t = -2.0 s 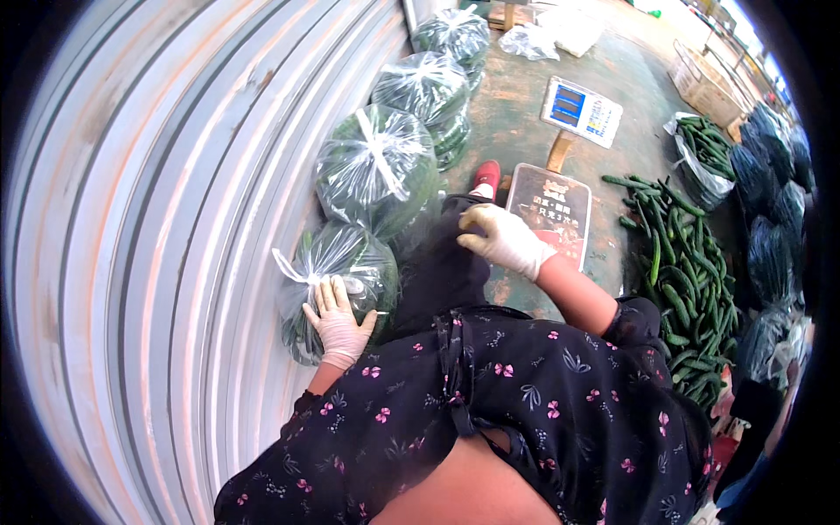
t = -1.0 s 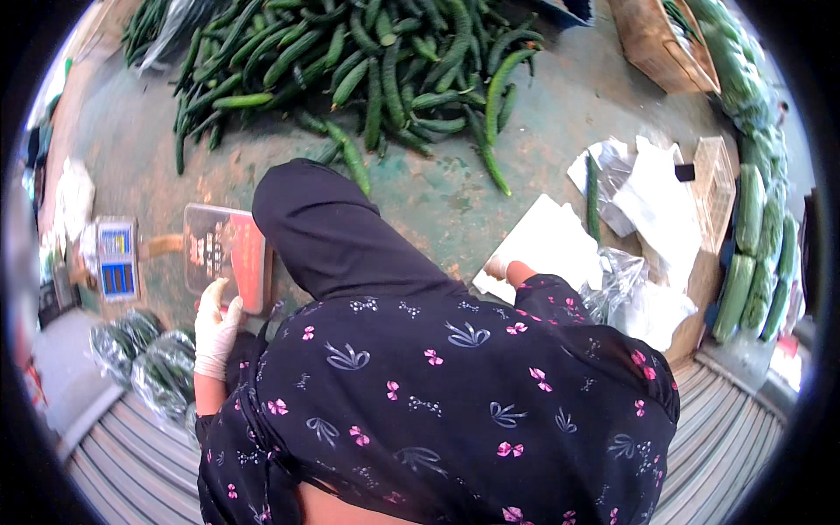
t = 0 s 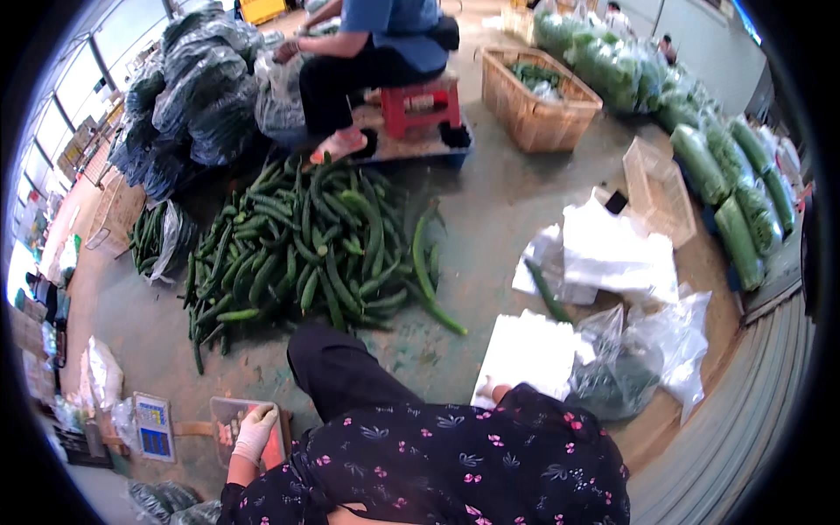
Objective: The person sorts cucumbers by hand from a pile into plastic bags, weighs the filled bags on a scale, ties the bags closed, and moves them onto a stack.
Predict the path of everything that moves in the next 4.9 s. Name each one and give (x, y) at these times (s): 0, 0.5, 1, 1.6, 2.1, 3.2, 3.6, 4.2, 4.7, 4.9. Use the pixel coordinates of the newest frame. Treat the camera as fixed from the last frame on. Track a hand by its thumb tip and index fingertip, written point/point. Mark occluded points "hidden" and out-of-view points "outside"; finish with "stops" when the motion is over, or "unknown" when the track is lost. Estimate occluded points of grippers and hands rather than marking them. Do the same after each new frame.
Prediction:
clear plastic bag: (528, 357) (524, 363) (519, 362) (556, 345) (649, 281) (174, 376) (178, 373) (253, 402) (222, 390) (221, 422)
left hand: (275, 413)/(274, 407) (221, 455)/(223, 454) (238, 420)/(238, 417) (241, 387)/(240, 378) (248, 377)/(248, 367) (169, 382)/(175, 361) (147, 397)/(152, 382) (219, 425)/(221, 427) (126, 414)/(138, 421) (159, 396)/(173, 402)
right hand: (477, 397)/(482, 382) (480, 389)/(486, 390) (477, 394)/(485, 388) (592, 326)/(593, 322) (687, 263)/(680, 258) (265, 326)/(262, 307) (245, 341)/(248, 347) (254, 422)/(254, 407) (354, 307)/(358, 270) (229, 394)/(159, 327)

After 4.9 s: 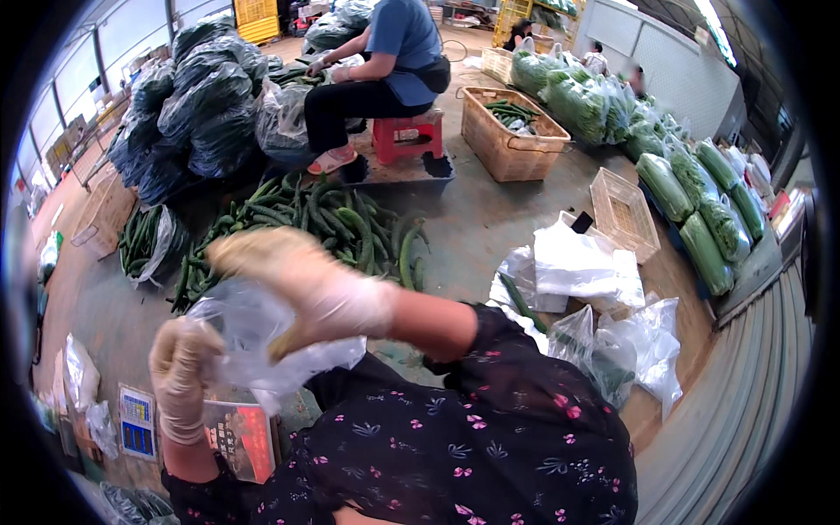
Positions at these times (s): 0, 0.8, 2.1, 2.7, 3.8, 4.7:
clear plastic bag: (269, 344) (216, 322) (219, 398) (226, 365) (264, 276) (375, 311)
pair of cucumbers: hidden hidden (305, 340) (322, 350) (285, 260) (366, 311)
left hand: (186, 335)/(198, 346) (109, 389)/(137, 394) (144, 430)/(163, 423) (161, 379)/(177, 369) (188, 247)/(230, 232) (308, 295)/(326, 295)
right hand: (265, 335)/(220, 252) (312, 272)/(310, 251) (318, 368)/(314, 362) (331, 361)/(330, 348) (292, 294)/(276, 260) (421, 283)/(432, 281)

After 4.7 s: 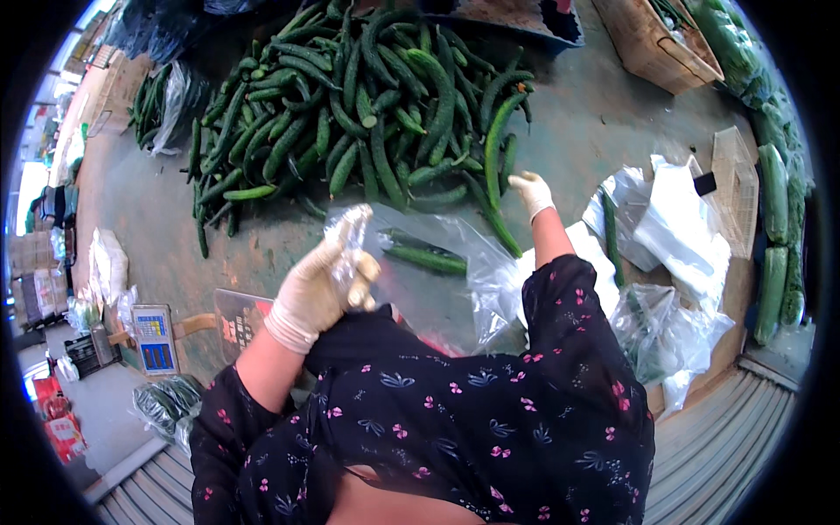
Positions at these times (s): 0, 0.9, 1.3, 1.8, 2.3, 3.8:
clear plastic bag: (440, 269) (446, 267) (475, 263) (458, 263) (435, 277) (414, 251)
pair of cucumbers: (425, 253) (421, 262) (442, 283) hidden hidden hidden
pair of long cucumbers: (496, 147) (547, 165) (482, 294) (441, 261) hidden hidden
left hand: (332, 240)/(365, 219) (346, 212)/(385, 207) (375, 251)/(415, 246) (353, 245)/(378, 230) (406, 284)/(415, 297) (379, 248)/(406, 247)
right hand: (508, 176)/(521, 172) (568, 258)/(568, 204) (528, 323)/(519, 276) (506, 268)/(512, 259) (510, 170)/(512, 171) (451, 129)/(462, 132)

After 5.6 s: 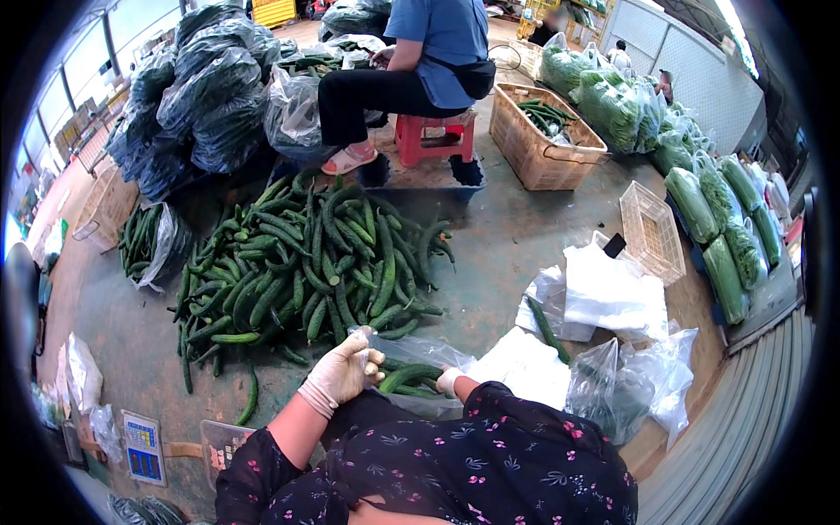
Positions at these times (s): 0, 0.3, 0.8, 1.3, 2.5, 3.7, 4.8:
clear plastic bag: (417, 367) (422, 367) (415, 367) (413, 367) (403, 378) (374, 355) hidden
left hand: (364, 339)/(372, 331) (366, 338)/(375, 330) (363, 338)/(373, 332) (367, 346)/(372, 333) (368, 350)/(378, 348) (369, 348)/(390, 347) (330, 424)/(331, 424)
right hand: (439, 390)/(439, 378) (442, 388)/(443, 376) (435, 383)/(435, 371) (430, 382)/(432, 370) (498, 380)/(501, 379) (423, 304)/(422, 298) (267, 382)/(262, 380)

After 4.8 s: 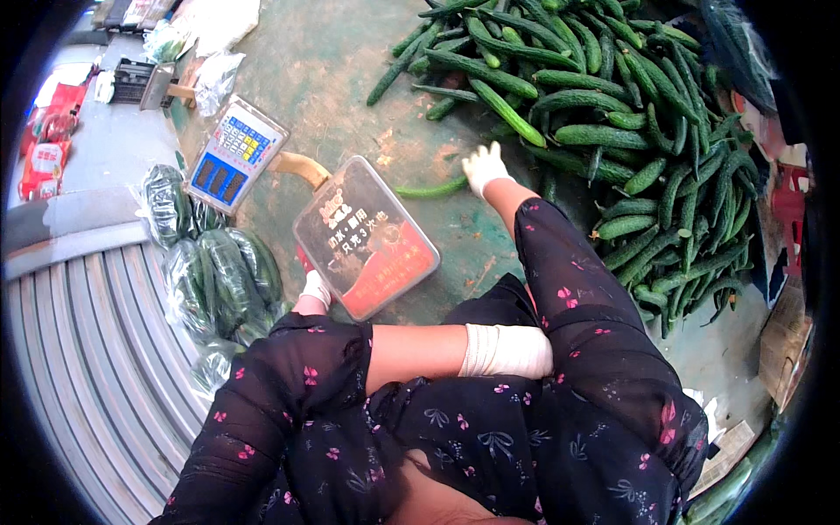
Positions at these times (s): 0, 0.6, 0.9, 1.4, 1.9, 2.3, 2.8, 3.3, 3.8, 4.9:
clear plastic bag: hidden (617, 356) (622, 442) (624, 433) (630, 441) (640, 441) (649, 386) (658, 412) (648, 417) (602, 366)
slender curved cucumber: (436, 190) (680, 179) (717, 424) (588, 325) hidden hidden hidden hidden hidden hidden
thick dark cucumber: hidden hidden hidden hidden hidden hidden (703, 195) (705, 259) (713, 318) (580, 316)
left hand: (533, 378)/(532, 373) (617, 432)/(610, 427) (665, 386)/(674, 371) (675, 367)/(668, 369) (662, 394)/(657, 394) (668, 399)/(675, 365) (664, 393)/(657, 386) (671, 397)/(667, 396) (673, 362)/(673, 347) (674, 377)/(668, 376)
right hand: (476, 174)/(470, 164) (652, 281)/(651, 253) (652, 409)/(659, 393) (586, 370)/(592, 361) (631, 421)/(639, 402) (708, 370)/(712, 349) (682, 196)/(674, 211) (708, 291)/(689, 275) (612, 367)/(630, 332) (582, 376)/(589, 372)

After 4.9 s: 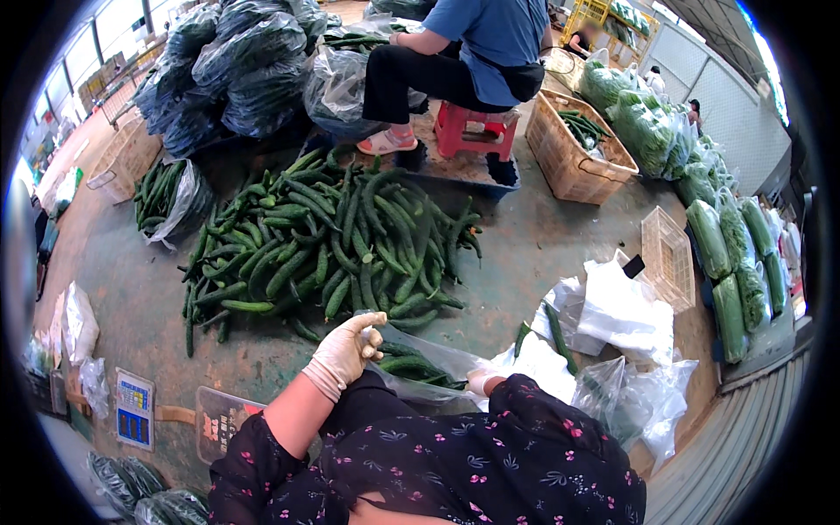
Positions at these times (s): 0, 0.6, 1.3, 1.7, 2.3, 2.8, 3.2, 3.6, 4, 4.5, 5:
clear plastic bag: (423, 367) (430, 366) (419, 364) (416, 357) (359, 341) (401, 346) (416, 366) (412, 372) (407, 364) (410, 352) (400, 350)
bunch of three cucumbers: hidden hidden hidden hidden (356, 220) (399, 215) (484, 303) (413, 359) (450, 308) (409, 371) (405, 356)
left hand: (373, 315)/(383, 319) (386, 315)/(389, 320) (367, 319)/(377, 321) (383, 325)/(395, 332) (351, 321)/(373, 324) (358, 316)/(377, 322) (355, 308)/(363, 317) (362, 319)/(373, 320) (348, 315)/(361, 320) (353, 318)/(370, 323) (392, 337)/(405, 349)
right hand: (465, 390)/(470, 383) (481, 383)/(486, 378) (432, 368)/(437, 378) (504, 289)/(513, 285) (342, 267)/(352, 240) (405, 237)/(403, 220) (546, 327)/(510, 298) (454, 390)/(429, 374) (472, 350)/(461, 336) (441, 380)/(429, 364) (399, 281)/(396, 281)

